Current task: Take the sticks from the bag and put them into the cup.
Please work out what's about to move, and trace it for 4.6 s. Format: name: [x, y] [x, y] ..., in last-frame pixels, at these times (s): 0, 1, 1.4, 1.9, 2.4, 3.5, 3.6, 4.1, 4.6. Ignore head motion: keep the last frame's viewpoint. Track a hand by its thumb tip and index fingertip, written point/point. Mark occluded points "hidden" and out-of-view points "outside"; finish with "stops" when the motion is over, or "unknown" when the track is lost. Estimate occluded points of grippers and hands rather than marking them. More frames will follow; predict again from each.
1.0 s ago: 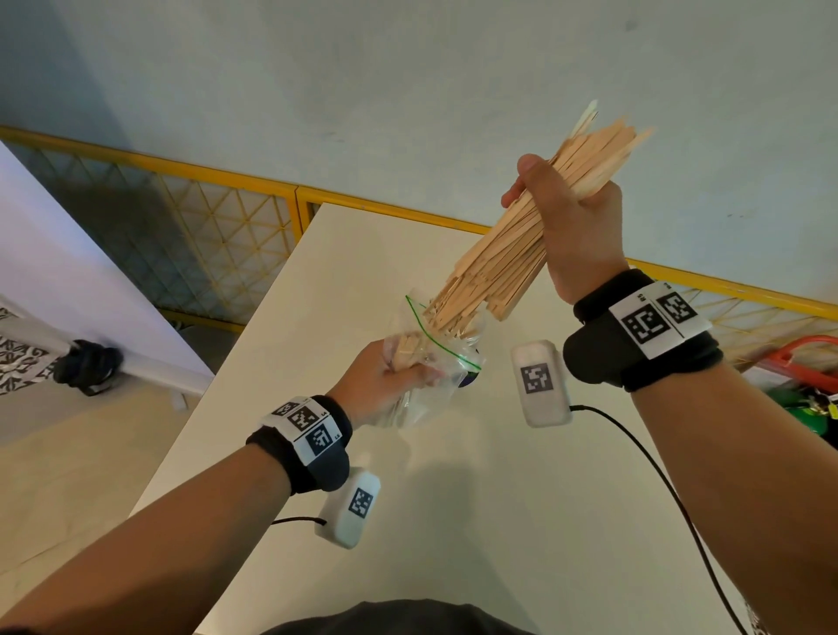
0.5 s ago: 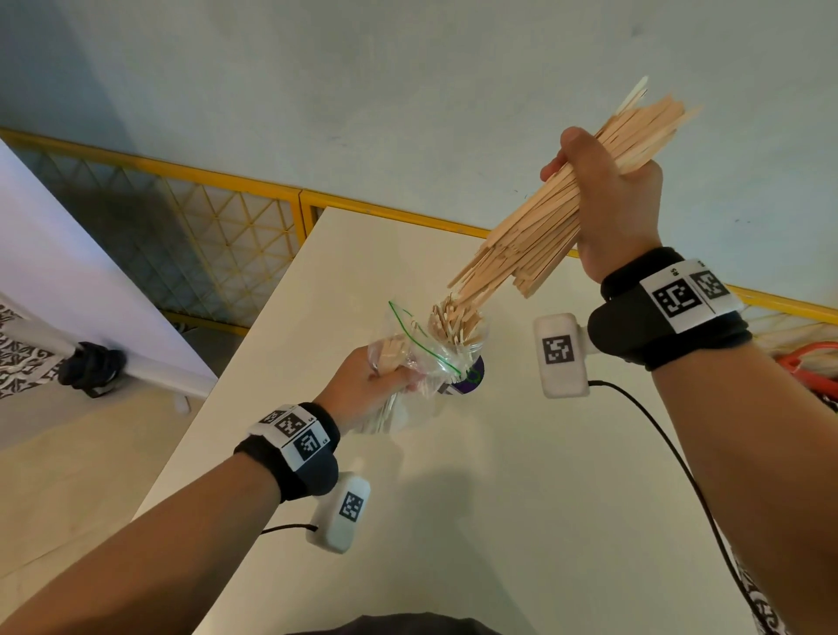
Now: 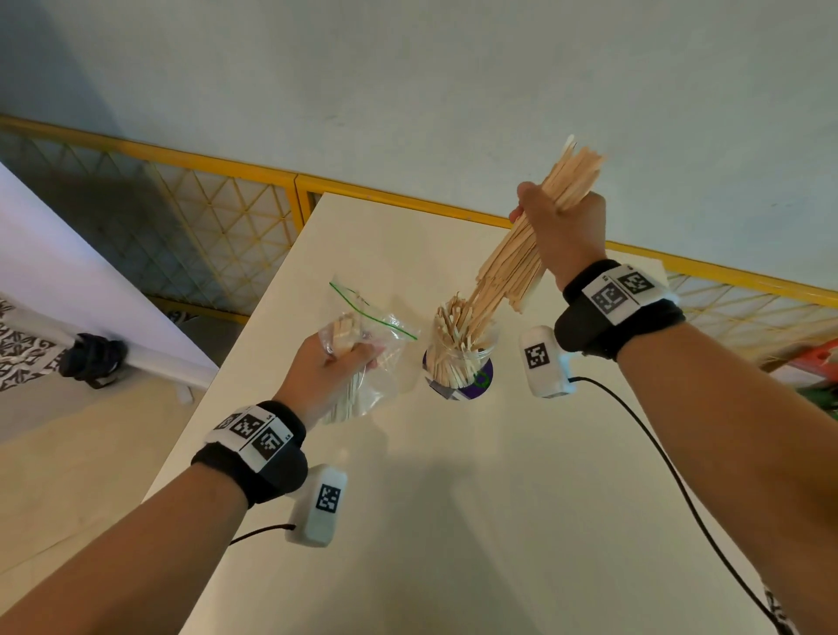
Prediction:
clear zip bag with green seal: [363, 351] [382, 332] [382, 334] [377, 334] [380, 335] [379, 335] [383, 335] [390, 333] [395, 356]
thick bundle of wooden sticks: [537, 236] [476, 293] [472, 302] [467, 318] [466, 317] hidden hidden hidden hidden
thin bundle of wooden sticks: [347, 359] [367, 337] [367, 339] [364, 342] [366, 340] [364, 340] [367, 340] [375, 338] [398, 331]
left hand: [375, 345]/[375, 351] [392, 325]/[392, 328] [392, 327]/[388, 329] [389, 327]/[384, 330] [390, 327]/[387, 334] [388, 327]/[386, 330] [392, 327]/[388, 332] [401, 325]/[398, 328] [428, 359]/[424, 324]
right hand: [525, 186]/[513, 212] [459, 262]/[458, 280] [450, 279]/[454, 292] [439, 322]/[447, 309] [447, 308]/[460, 313] [457, 284]/[448, 282] [449, 292]/[437, 289] [439, 312]/[428, 280] [385, 322]/[413, 329]

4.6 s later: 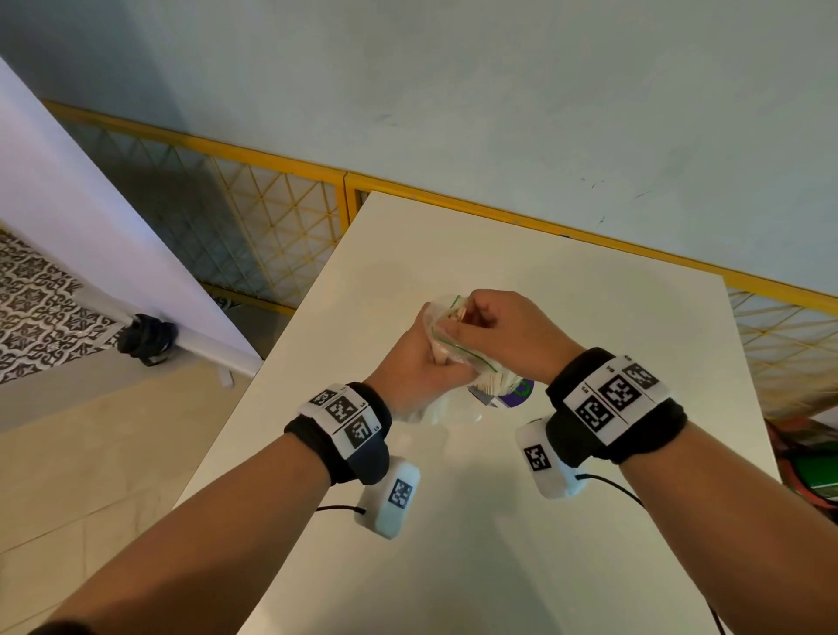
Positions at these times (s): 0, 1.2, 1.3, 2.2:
clear zip bag with green seal: [443, 360] [419, 361] [413, 355] [423, 351]
thin bundle of wooden sticks: [448, 335] [569, 265] [552, 288] [518, 333]
left hand: [475, 365]/[473, 330] [430, 352]/[415, 338] [426, 343]/[409, 333] [429, 337]/[418, 332]
right hand: [437, 325]/[464, 335] [567, 222]/[567, 255] [546, 251]/[564, 282] [516, 305]/[534, 335]

